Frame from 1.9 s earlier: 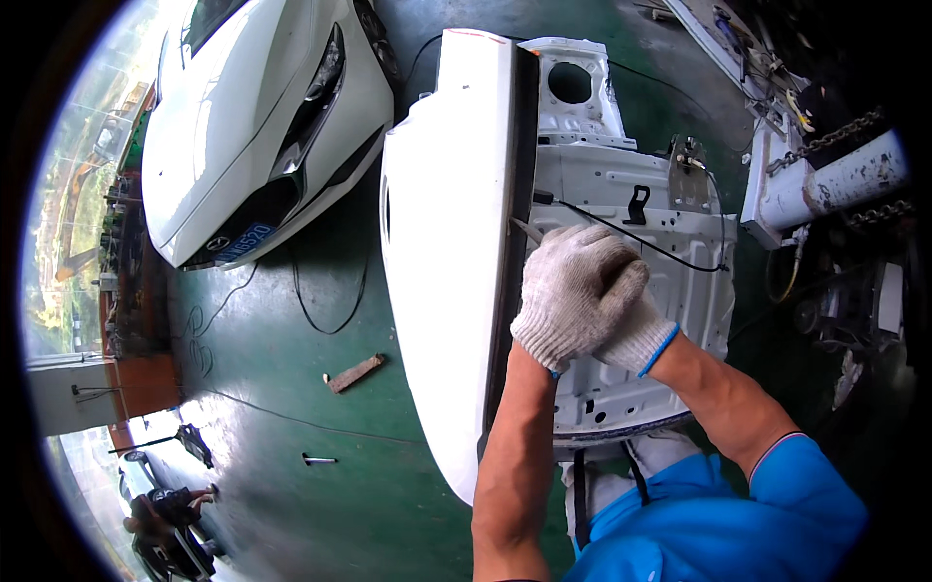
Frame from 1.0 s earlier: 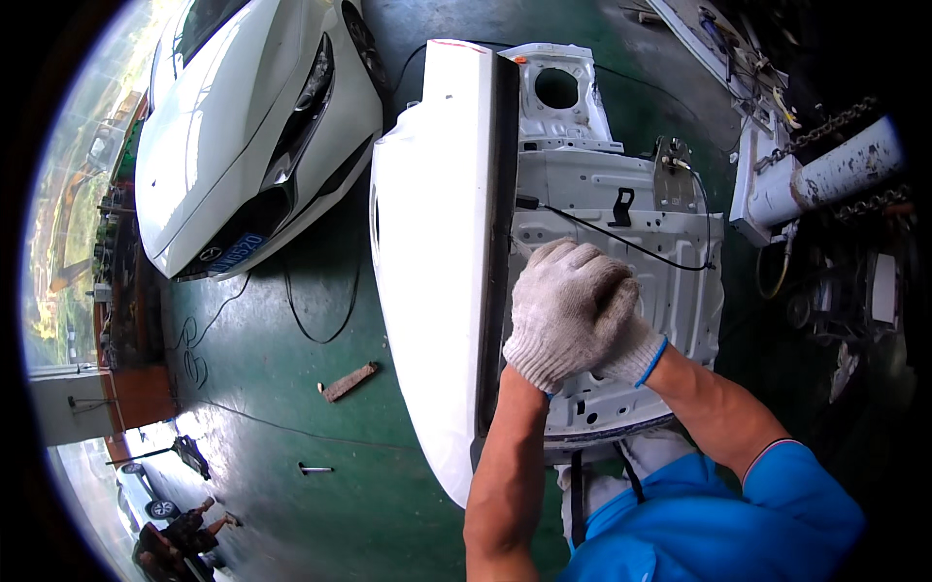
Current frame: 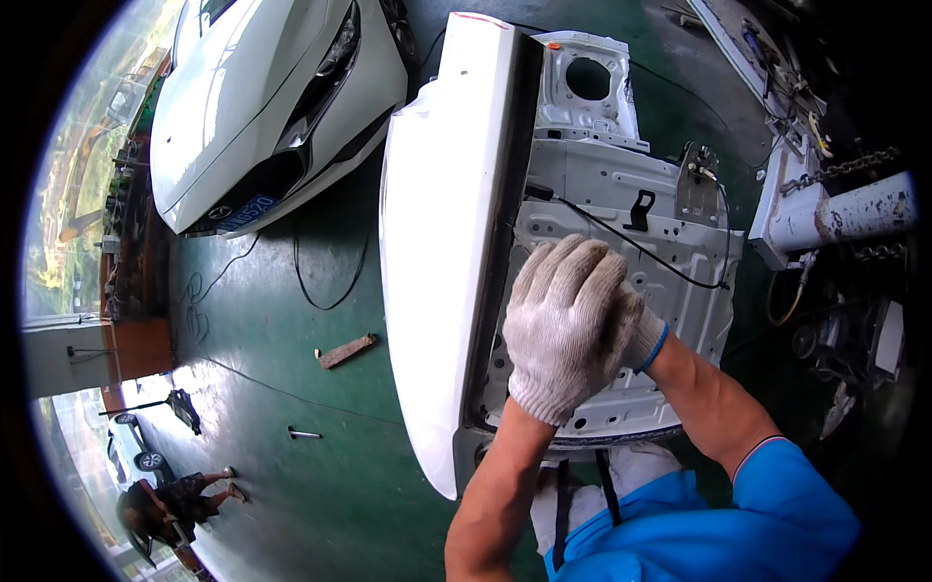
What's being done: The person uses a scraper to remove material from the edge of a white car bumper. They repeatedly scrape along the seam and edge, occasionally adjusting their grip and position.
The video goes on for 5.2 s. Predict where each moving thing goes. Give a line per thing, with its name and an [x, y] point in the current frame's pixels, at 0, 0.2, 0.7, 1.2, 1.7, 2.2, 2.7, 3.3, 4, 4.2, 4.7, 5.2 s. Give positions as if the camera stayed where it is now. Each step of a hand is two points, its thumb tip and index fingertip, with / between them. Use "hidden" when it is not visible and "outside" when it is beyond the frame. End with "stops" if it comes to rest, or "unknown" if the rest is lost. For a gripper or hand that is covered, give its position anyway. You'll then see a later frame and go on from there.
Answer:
red-handled scraper knife: [548, 287] [541, 279] [524, 260] [522, 259] [521, 258] [513, 300] [520, 244] [511, 289] [502, 333] [500, 344] [547, 356] [519, 318]
left hand: [628, 304]/[620, 259] [631, 301]/[623, 265] [601, 325]/[602, 304] [639, 335]/[637, 310] [600, 319]/[602, 298] [607, 352]/[608, 333] [605, 304]/[607, 284] [577, 345]/[583, 327] [516, 298]/[480, 283] [506, 267]/[461, 262] [482, 270]/[468, 269] [487, 284]/[474, 283]
right hand: [557, 331]/[538, 297] [558, 329]/[541, 294] [547, 349]/[535, 318] [554, 354]/[544, 309] [540, 340]/[531, 311] [537, 369]/[524, 343] [544, 331]/[534, 307] [537, 361]/[525, 339] [520, 376]/[529, 357] [518, 380]/[526, 362] [552, 373]/[562, 356] [535, 352]/[544, 334]

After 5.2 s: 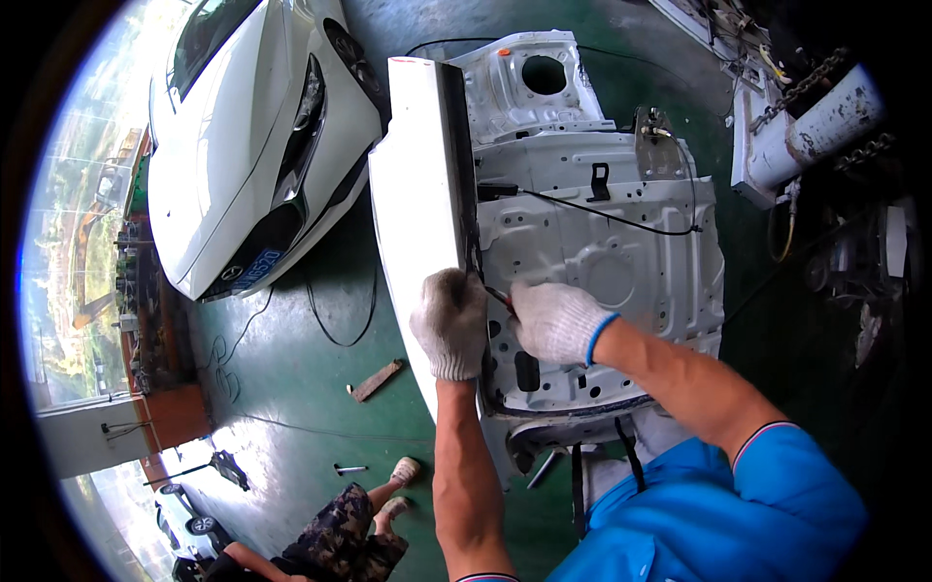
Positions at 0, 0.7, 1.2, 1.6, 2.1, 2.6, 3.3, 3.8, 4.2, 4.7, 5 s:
red-handled scraper knife: [505, 301] [528, 312] [527, 293] [503, 292] [508, 297] [510, 330] [518, 297] [508, 289] [511, 324] [520, 322] [523, 302]
black rubbery sealant strip: [476, 279] [460, 293] [454, 295] [475, 283] [476, 290] [475, 312] stops
left hand: [469, 277]/[459, 279] [463, 318]/[456, 319] [444, 322]/[404, 300] [469, 298]/[468, 286] [461, 303]/[457, 293] [459, 331]/[454, 320] [465, 335]/[458, 327] stops
right hand: [525, 327]/[532, 311] [537, 330]/[547, 316] [527, 313]/[543, 299] [508, 309]/[525, 296] [510, 317]/[533, 305] [509, 345]/[529, 335] [514, 318]/[540, 311] [503, 307]/[526, 299] [508, 341]/[532, 331] [517, 333]/[542, 323] [516, 322]/[540, 310]

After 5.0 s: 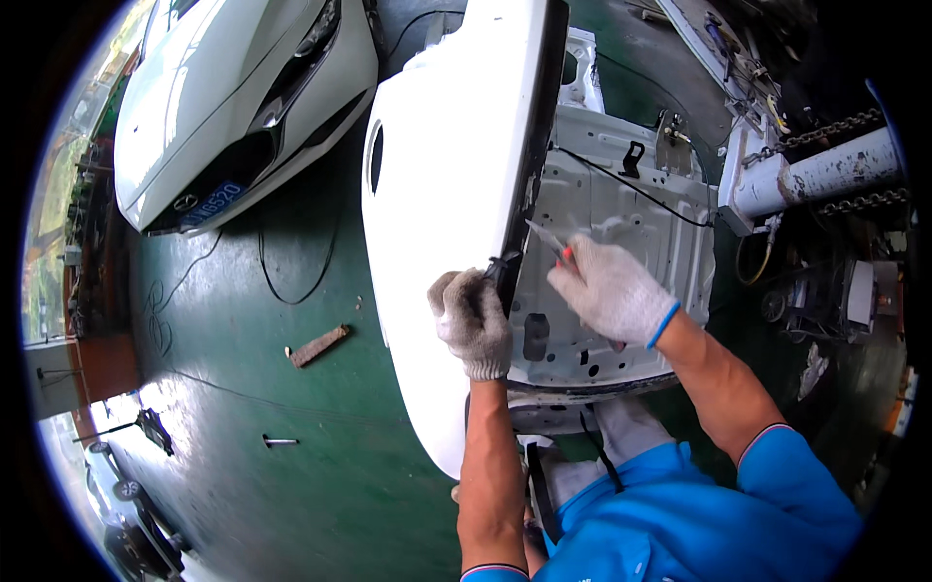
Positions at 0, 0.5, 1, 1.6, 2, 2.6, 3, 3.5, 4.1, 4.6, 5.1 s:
red-handled scraper knife: [562, 252] [549, 261] [568, 234] [560, 223] [554, 235] [553, 248] [557, 237] [559, 230] [559, 230] [560, 244] [558, 248]
black rubbery sealant strip: [499, 263] [507, 254] [511, 251] [516, 236] [516, 241] [514, 249] [514, 247] [518, 250] stops
left hand: [479, 287]/[476, 275] [489, 281]/[483, 271] [505, 264]/[489, 242] [508, 239]/[501, 234] [504, 248]/[497, 243] [500, 256]/[490, 253] [506, 260]/[495, 257] [511, 261]/[502, 256] stops
right hand: [555, 271]/[575, 266] [547, 283]/[572, 275] [560, 254]/[573, 247] [552, 242]/[568, 239] [545, 254]/[562, 251] [542, 266]/[557, 265] [549, 258]/[562, 255] [548, 254]/[563, 254] [547, 252]/[562, 251] [549, 265]/[563, 262] [545, 270]/[562, 269]

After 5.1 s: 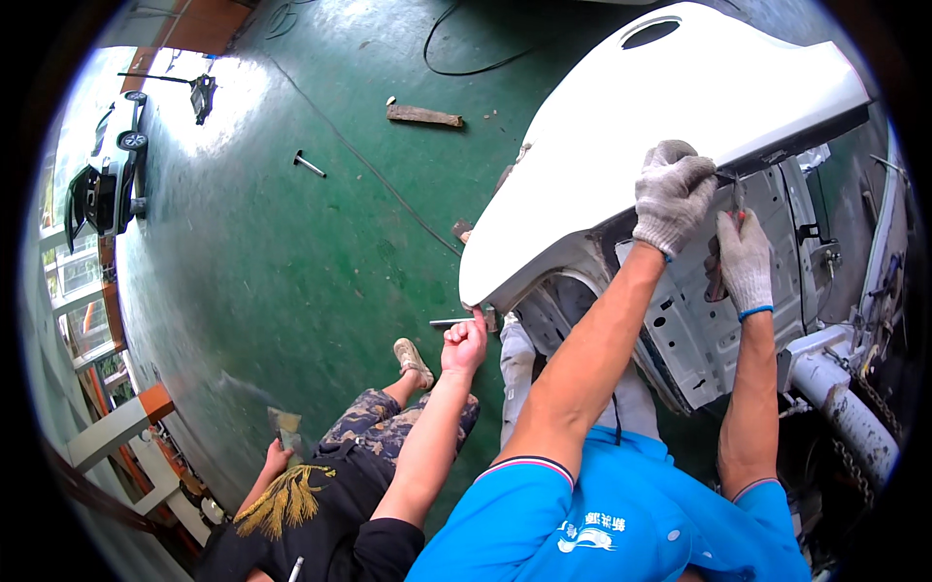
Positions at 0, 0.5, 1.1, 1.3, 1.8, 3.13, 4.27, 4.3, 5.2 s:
black rubbery sealant strip: [724, 176] [723, 176] [705, 161] stops
left hand: [707, 182]/[708, 168] [706, 182]/[705, 168] [658, 261]/[635, 214] [566, 340]/[554, 335] [604, 311]/[570, 275] [547, 317]/[532, 308] [541, 311]/[537, 300] [539, 310]/[537, 298] [520, 303]/[526, 292]
right hand: [721, 212]/[725, 227] [720, 213]/[724, 227] [723, 214]/[727, 226] [721, 212]/[725, 222] [732, 208]/[737, 220] [775, 178]/[784, 196] [802, 173]/[810, 184] [802, 173]/[809, 186] [803, 182]/[807, 197]

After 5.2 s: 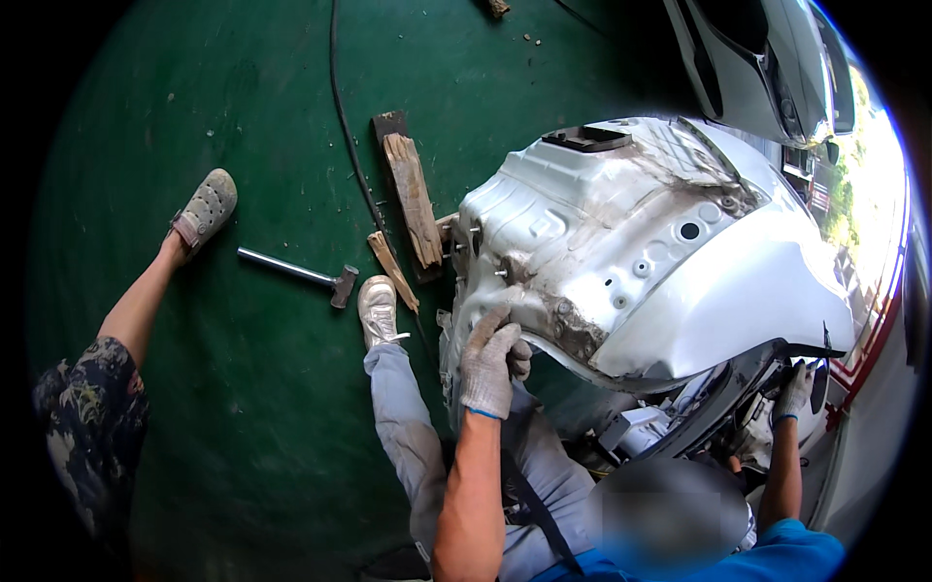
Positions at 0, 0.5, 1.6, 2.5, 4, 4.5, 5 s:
left hand: [513, 329]/[510, 308] [505, 310]/[512, 298] [515, 356]/[506, 331] [508, 339]/[507, 325] [543, 215]/[549, 214] [450, 193]/[445, 177] [281, 447]/[272, 437]
right hand: [803, 360]/[795, 366] [800, 364]/[793, 368] [800, 363]/[791, 366] [802, 362]/[794, 365] [792, 375]/[786, 375] [779, 382]/[778, 375] [781, 350]/[772, 353]

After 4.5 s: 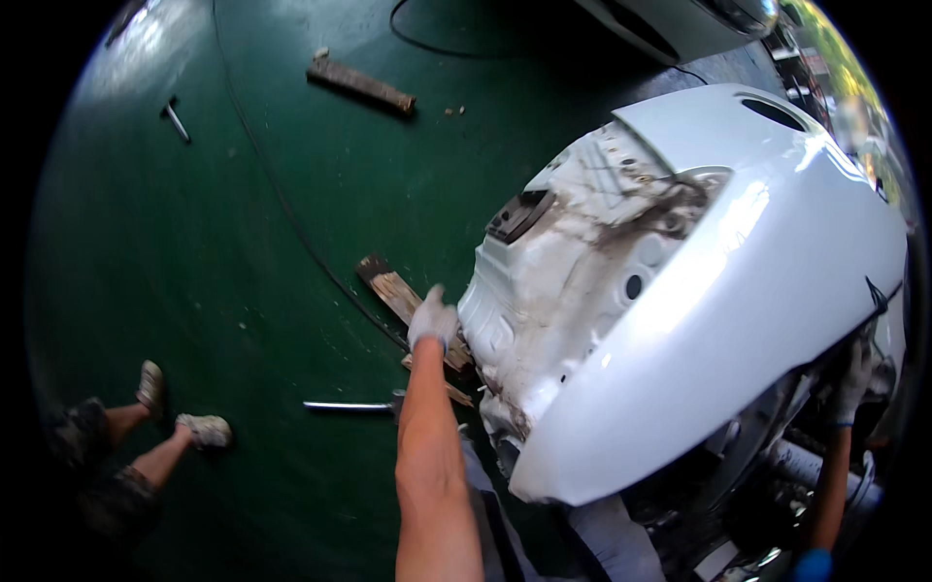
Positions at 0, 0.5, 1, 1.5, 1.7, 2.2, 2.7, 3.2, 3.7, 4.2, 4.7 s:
red-handled scraper knife: hidden [836, 325] [839, 333] [855, 338] [850, 329] [833, 347] [849, 320] [828, 343] [849, 318] [835, 321] [851, 326]
black rubbery sealant strip: [877, 295] [877, 295] [877, 295] [860, 286] [862, 284] [861, 287] [860, 291] [849, 277] [843, 274] [843, 278] [843, 282]
left hand: [444, 310]/[439, 293] [372, 543]/[366, 536] [866, 333]/[879, 300] [865, 295]/[870, 292] [864, 294]/[872, 291] [869, 290]/[875, 289] [867, 289]/[872, 284] [855, 280]/[860, 274] stops
right hand: [853, 341]/[851, 331] [835, 322]/[828, 324] [840, 346]/[834, 344] [862, 350]/[844, 350] [857, 341]/[838, 342] [840, 356]/[822, 356] [854, 330]/[838, 333] [834, 350]/[818, 351] [854, 330]/[837, 332] [838, 339]/[823, 340] [857, 337]/[839, 341]

